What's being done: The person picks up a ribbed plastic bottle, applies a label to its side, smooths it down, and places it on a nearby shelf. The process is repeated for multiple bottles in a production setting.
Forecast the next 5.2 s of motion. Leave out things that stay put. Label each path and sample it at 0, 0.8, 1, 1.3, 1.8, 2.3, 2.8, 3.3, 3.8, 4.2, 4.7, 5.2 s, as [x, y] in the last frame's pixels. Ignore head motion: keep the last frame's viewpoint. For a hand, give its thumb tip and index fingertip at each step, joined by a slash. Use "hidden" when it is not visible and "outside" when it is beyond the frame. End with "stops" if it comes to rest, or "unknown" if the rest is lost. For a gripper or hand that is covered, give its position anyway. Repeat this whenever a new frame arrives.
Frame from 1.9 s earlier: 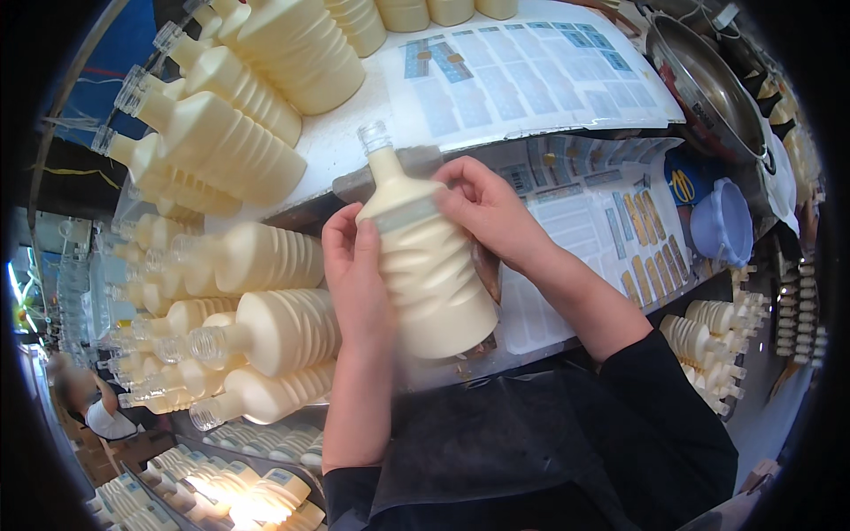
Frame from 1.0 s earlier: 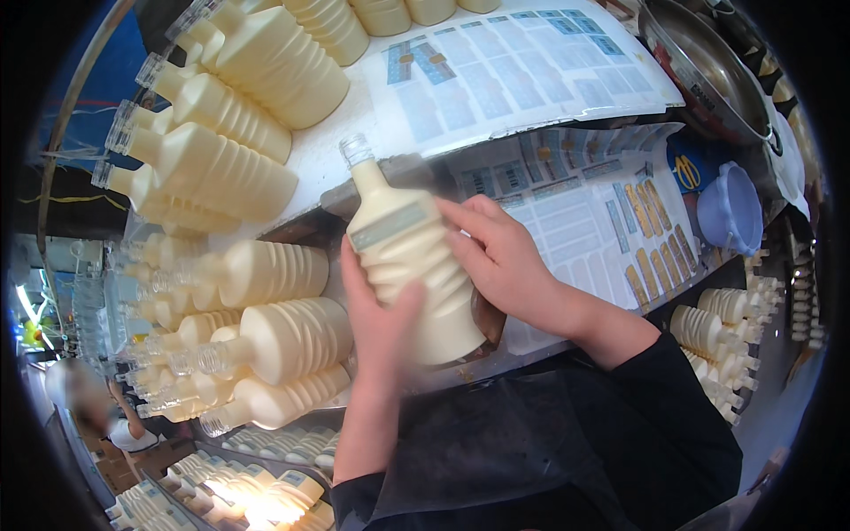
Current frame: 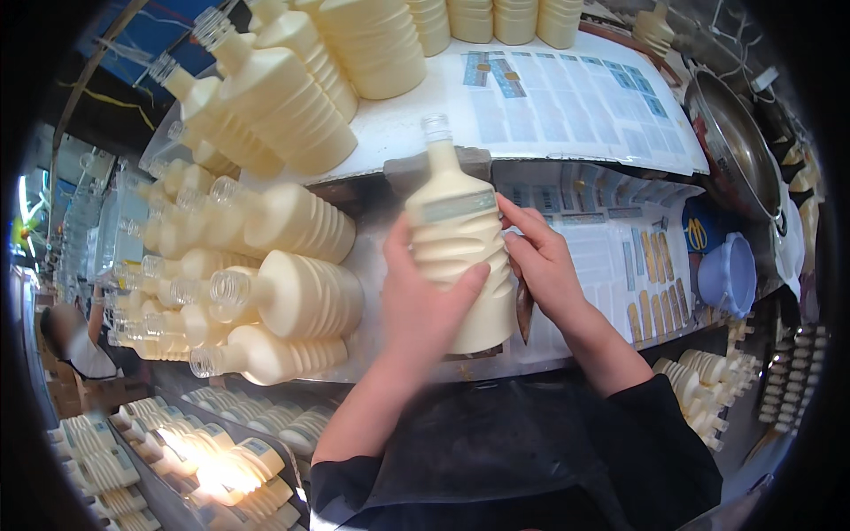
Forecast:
brown scraper card: [523, 308] [524, 308] [531, 294] [516, 274] [510, 275] [509, 276] [508, 279] [514, 277] [517, 251] [460, 153] [510, 148] [482, 156]
left hand: [479, 266]/[408, 216] [464, 262]/[404, 215] [416, 234]/[377, 197] [387, 203]/[403, 190] [393, 203]/[402, 189] [387, 204]/[400, 190] [387, 208]/[398, 193] [385, 208]/[399, 192] [389, 210]/[397, 186] [437, 274]/[412, 207] [440, 278]/[404, 208] [463, 286]/[413, 229]
right hand: [508, 239]/[493, 200] [508, 240]/[493, 197] [509, 219]/[496, 185] [475, 189]/[466, 186] [469, 194]/[466, 189] [475, 188]/[464, 188] [470, 195]/[463, 191] [476, 195]/[465, 191] [511, 176]/[486, 188] [472, 158]/[480, 129] [513, 150]/[525, 122] [490, 157]/[495, 124]

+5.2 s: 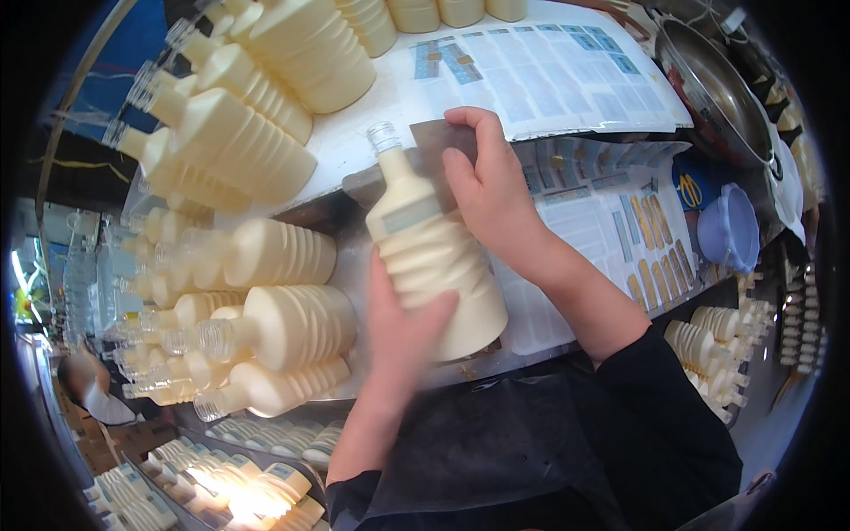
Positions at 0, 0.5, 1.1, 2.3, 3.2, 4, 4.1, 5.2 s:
brown scraper card: [442, 153] [378, 159] [451, 150] [376, 154] [496, 151] [491, 295] [491, 294] [489, 262]
left hand: [448, 290]/[389, 239] [476, 276]/[398, 232] [403, 212]/[390, 200] [361, 203]/[414, 179] [347, 229]/[360, 208] [346, 219]/[382, 209] [346, 220]/[382, 209] [390, 202]/[399, 202]
right hand: [451, 153]/[451, 116] [398, 173]/[393, 134] [458, 151]/[460, 114] [392, 172]/[383, 126] [506, 148]/[501, 121] [458, 212]/[435, 193] [458, 212]/[436, 193] [434, 201]/[437, 188]

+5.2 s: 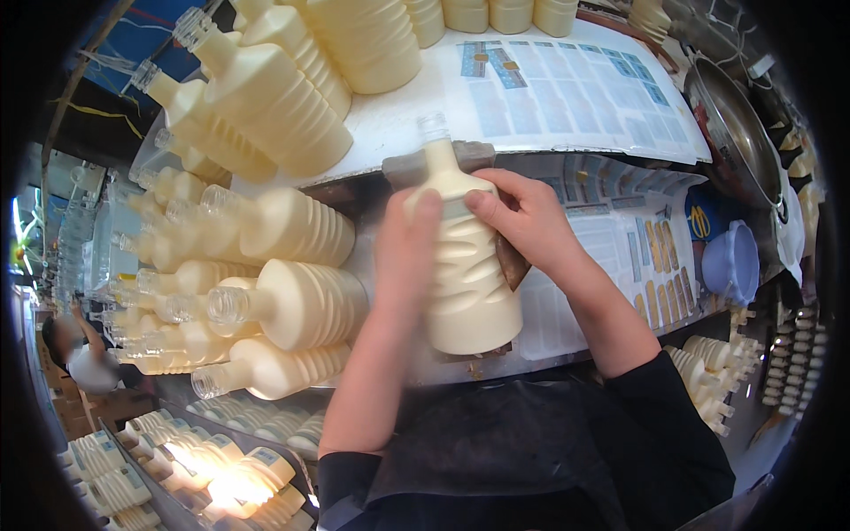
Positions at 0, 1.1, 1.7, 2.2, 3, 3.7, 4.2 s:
cream ribbed bottle: [462, 250] [469, 254] [468, 253] [457, 254] [454, 251] [439, 253] [446, 247]
brown scraper card: [513, 263] [525, 262] [524, 262] [509, 265] [604, 213] [651, 185] hidden
blue rectangular label: [656, 94] [656, 94] [656, 94] [656, 94] [656, 94] [650, 114] [660, 122]
left hand: [424, 190]/[428, 193] [423, 208]/[428, 193] [430, 205]/[432, 194] [400, 203]/[418, 188] [462, 269]/[395, 213] [439, 307]/[390, 252] [446, 295]/[394, 246]
right hand: [469, 195]/[469, 185] [484, 192]/[471, 188] [483, 193]/[470, 188] [476, 195]/[467, 187] [515, 190]/[513, 161] [657, 137]/[647, 124] [652, 161]/[654, 127]

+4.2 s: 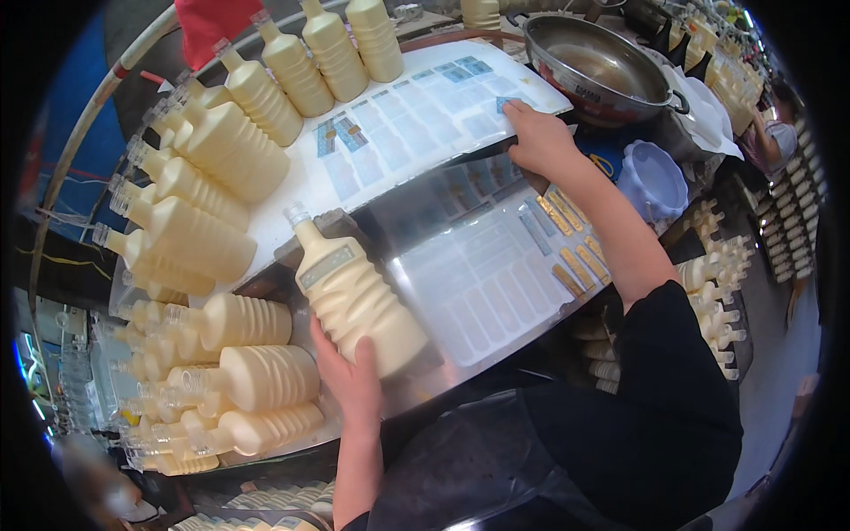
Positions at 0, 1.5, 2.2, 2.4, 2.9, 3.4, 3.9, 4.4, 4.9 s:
brown scraper card: hidden [554, 171] [551, 170] [566, 165] [560, 168] [561, 154] [609, 89] [630, 89] [493, 282]
blue rectangular label: [506, 105] [518, 115] [518, 116] [520, 116] [517, 117] [521, 119] [573, 62] [515, 125] [393, 267]
left hand: [364, 338]/[316, 314] [385, 365]/[332, 334] [375, 361]/[342, 337] [380, 360]/[355, 338] [379, 352]/[364, 332] [395, 319]/[403, 298] [399, 311]/[411, 296] [377, 354]/[342, 340] [374, 362]/[334, 330]
right hand: [519, 142]/[509, 111] [530, 134]/[527, 119] [523, 135]/[527, 128] [539, 129]/[537, 107] [525, 128]/[529, 124] [525, 119]/[524, 117] [578, 57]/[578, 58] [608, 78]/[614, 81] [436, 245]/[422, 250]

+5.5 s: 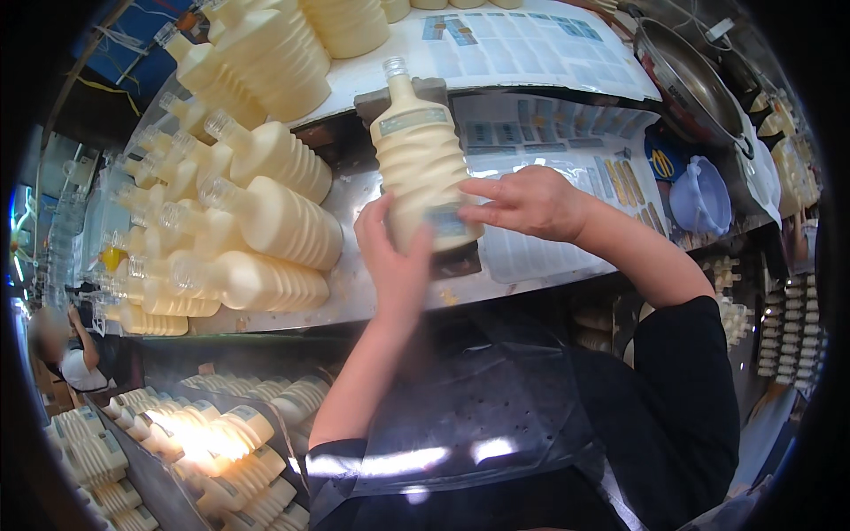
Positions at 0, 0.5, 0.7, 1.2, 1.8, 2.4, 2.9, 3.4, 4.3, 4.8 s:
brown scraper card: [525, 233] [491, 260] [501, 265] [496, 268] [493, 271] [494, 273] stops
right hand: [488, 210]/[472, 209] [455, 202]/[468, 174] [460, 197]/[464, 184] [458, 204]/[459, 199] [453, 216]/[461, 202] [454, 215]/[459, 199] [451, 224]/[460, 198] stops

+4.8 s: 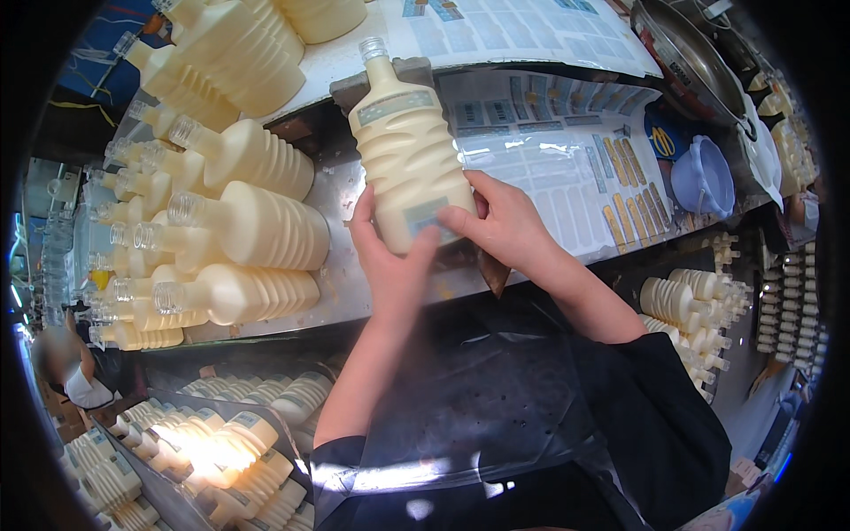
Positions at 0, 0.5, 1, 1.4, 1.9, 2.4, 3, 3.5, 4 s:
brown scraper card: [494, 271] [478, 178] [424, 261] [467, 199] [467, 154] [417, 250] [428, 212] [463, 198] [459, 204]
left hand: [432, 229]/[370, 189] [441, 232]/[371, 188] [393, 225]/[368, 193] [426, 217]/[368, 188] [405, 205]/[372, 187] [377, 207]/[374, 186] [366, 219]/[380, 196] [422, 210]/[363, 177] [427, 218]/[365, 185]
right hand: [441, 214]/[451, 188] [478, 166]/[465, 155] [463, 254]/[455, 241] [476, 209]/[474, 167] [479, 169]/[475, 143] [440, 255]/[424, 239] [431, 226]/[437, 214] [470, 186]/[483, 164] [460, 200]/[475, 176]

